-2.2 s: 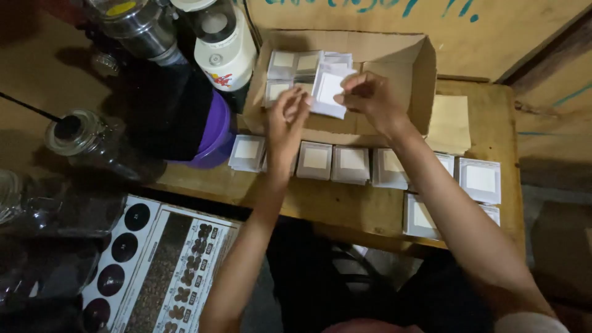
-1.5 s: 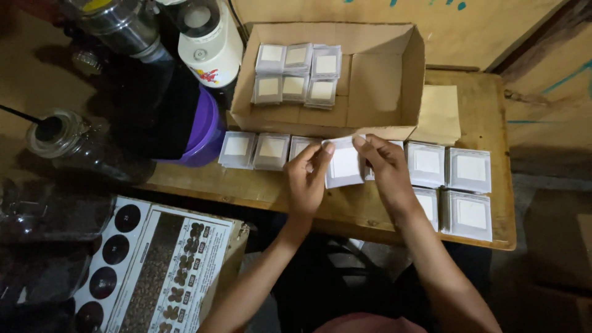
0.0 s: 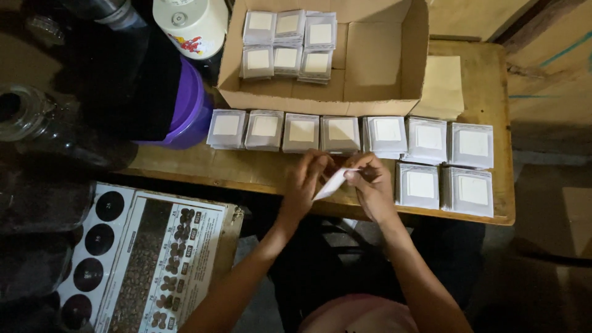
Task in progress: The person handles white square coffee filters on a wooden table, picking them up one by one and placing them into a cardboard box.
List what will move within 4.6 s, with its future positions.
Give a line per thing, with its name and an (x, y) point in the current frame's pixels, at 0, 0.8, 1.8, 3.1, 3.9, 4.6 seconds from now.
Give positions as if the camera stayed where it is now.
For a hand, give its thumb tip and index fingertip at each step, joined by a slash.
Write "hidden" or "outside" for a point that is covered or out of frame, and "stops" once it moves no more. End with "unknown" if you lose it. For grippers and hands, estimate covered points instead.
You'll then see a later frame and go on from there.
white square coffee filter: (333, 183) (344, 176) (340, 177) (326, 150) (337, 150) (337, 152)
left hand: (325, 156)/(334, 162) (342, 172)/(334, 170) (327, 164)/(332, 171) (340, 171)/(320, 150) (325, 164)/(324, 158) (316, 160)/(321, 166)
right hand: (342, 174)/(351, 172) (359, 161)/(358, 161) (356, 156)/(350, 169) (340, 158)/(344, 161) (343, 155)/(338, 165) (341, 157)/(341, 170)

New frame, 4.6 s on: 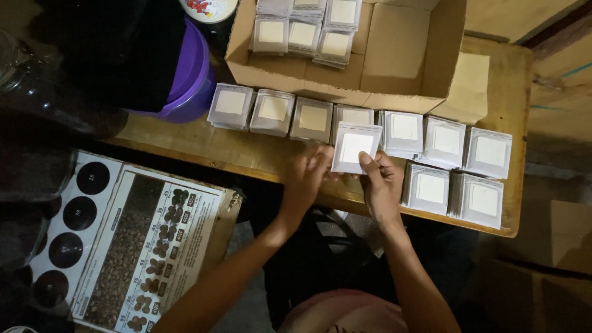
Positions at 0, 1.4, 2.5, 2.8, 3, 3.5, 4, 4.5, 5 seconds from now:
white square coffee filter: (356, 148) (344, 155) (350, 155) (350, 156) (342, 151) (346, 149) (349, 147) (354, 148) (366, 167)
left hand: (334, 154)/(337, 161) (332, 146)/(330, 170) (353, 168)/(338, 158) (350, 162)/(341, 156) (340, 156)/(333, 151) (346, 154)/(335, 161) (337, 154)/(329, 147) (349, 173)/(330, 144) (358, 184)/(349, 158)
right hand: (360, 153)/(357, 167) (359, 156)/(354, 165) (363, 152)/(362, 156) (362, 150)/(360, 155) (345, 158)/(351, 156) (353, 156)/(359, 151) (363, 157)/(363, 151) (366, 157)/(373, 143) (374, 176)/(380, 166)

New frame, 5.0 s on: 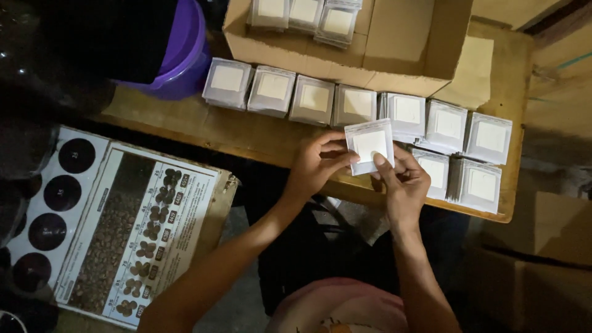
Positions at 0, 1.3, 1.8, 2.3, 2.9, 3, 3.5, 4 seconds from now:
white square coffee filter: (370, 146) (389, 184) (390, 184) (416, 190) (442, 173) (442, 173) (437, 173) (435, 174)
left hand: (362, 163)/(352, 137) (378, 193)/(375, 162) (385, 187)/(375, 160) (412, 202)/(406, 178) (443, 175)/(433, 164) (433, 170)/(427, 161) (424, 197)/(427, 162) (426, 202)/(425, 165)
right hand: (378, 155)/(385, 145) (415, 175)/(403, 179) (399, 201)/(408, 188) (433, 207)/(451, 201) (468, 189)/(477, 185) (469, 190)/(482, 184) (443, 196)/(451, 173) (440, 197)/(448, 176)

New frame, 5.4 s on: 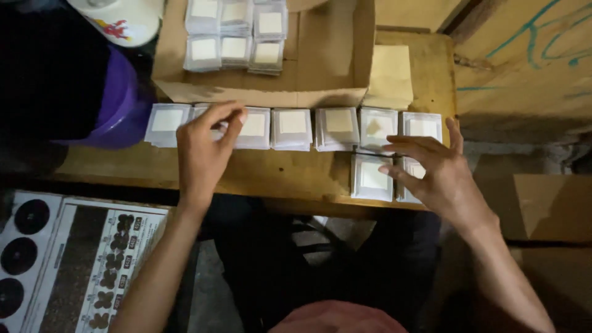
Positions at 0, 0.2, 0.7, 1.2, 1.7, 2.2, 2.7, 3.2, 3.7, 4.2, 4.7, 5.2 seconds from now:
white square coffee filter: (270, 22) (270, 22) (270, 22) (270, 22) (280, 17) (295, 37) (292, 160) (280, 189) (268, 182) (275, 173) (272, 177) (275, 187)
left hand: (243, 115)/(244, 108) (223, 67)/(224, 55) (230, 56)/(223, 49) (222, 60)/(219, 49) (223, 56)/(217, 49) (227, 55)/(216, 42) (280, 147)/(275, 138) (261, 168)/(269, 178) (251, 161)/(260, 169) (239, 147)/(260, 158) (274, 172)/(269, 170) (278, 175)/(271, 171)
right hand: (385, 172)/(386, 150) (361, 137)/(354, 119) (283, 41)/(294, 27) (253, 25)/(288, 18) (281, 17)/(297, 27) (301, 33)/(310, 32) (299, 143)/(304, 150) (280, 164)/(284, 179) (290, 176)/(283, 149) (276, 178)/(284, 175) (281, 171)/(283, 171) (277, 171)/(280, 173)

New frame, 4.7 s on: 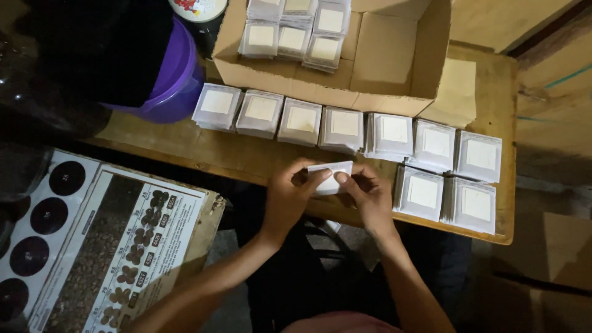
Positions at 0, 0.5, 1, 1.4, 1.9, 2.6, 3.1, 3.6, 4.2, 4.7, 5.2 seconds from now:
white square coffee filter: (329, 178) (333, 189) (333, 192) (327, 182) (332, 187) (334, 182) (320, 170) (328, 176) (342, 168) (337, 172) (335, 173)
left hand: (335, 173)/(327, 170) (339, 177)/(329, 172) (333, 174)/(329, 173) (319, 164)/(321, 165) (320, 165)/(322, 167) (320, 160)/(318, 158) (315, 162)/(307, 165) (328, 168)/(319, 168) (352, 200)/(338, 177) (350, 193)/(337, 174) (346, 196)/(332, 202)
right hand: (339, 173)/(338, 173) (337, 173)/(338, 175) (334, 173)/(337, 172) (349, 157)/(339, 165) (339, 164)/(340, 174) (345, 163)/(346, 170) (333, 173)/(331, 172) (334, 173)/(334, 172) (344, 161)/(342, 169) (343, 169)/(344, 176) (340, 169)/(341, 174)

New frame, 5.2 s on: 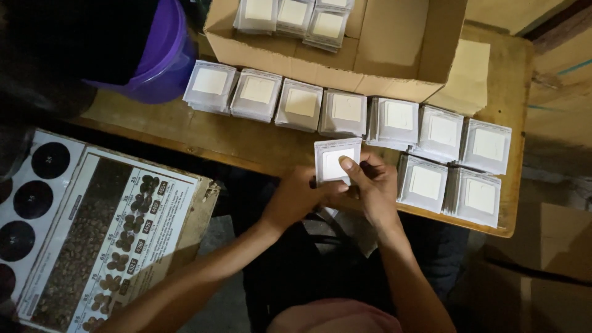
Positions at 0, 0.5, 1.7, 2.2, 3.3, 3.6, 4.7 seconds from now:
white square coffee filter: (337, 162) (342, 160) (331, 164) (338, 177) (382, 175) stops
left hand: (348, 187)/(333, 192) (334, 163)/(314, 162) (325, 156)/(319, 154) (327, 162)/(326, 154) (352, 186)/(354, 165) (355, 186)/(357, 165) (361, 205)/(374, 183)
right hand: (343, 157)/(343, 163) (345, 156)/(346, 165) (336, 163)/(347, 149) (340, 183)/(352, 171) (353, 205)/(364, 181) (349, 205)/(357, 181) (417, 212)/(430, 190)

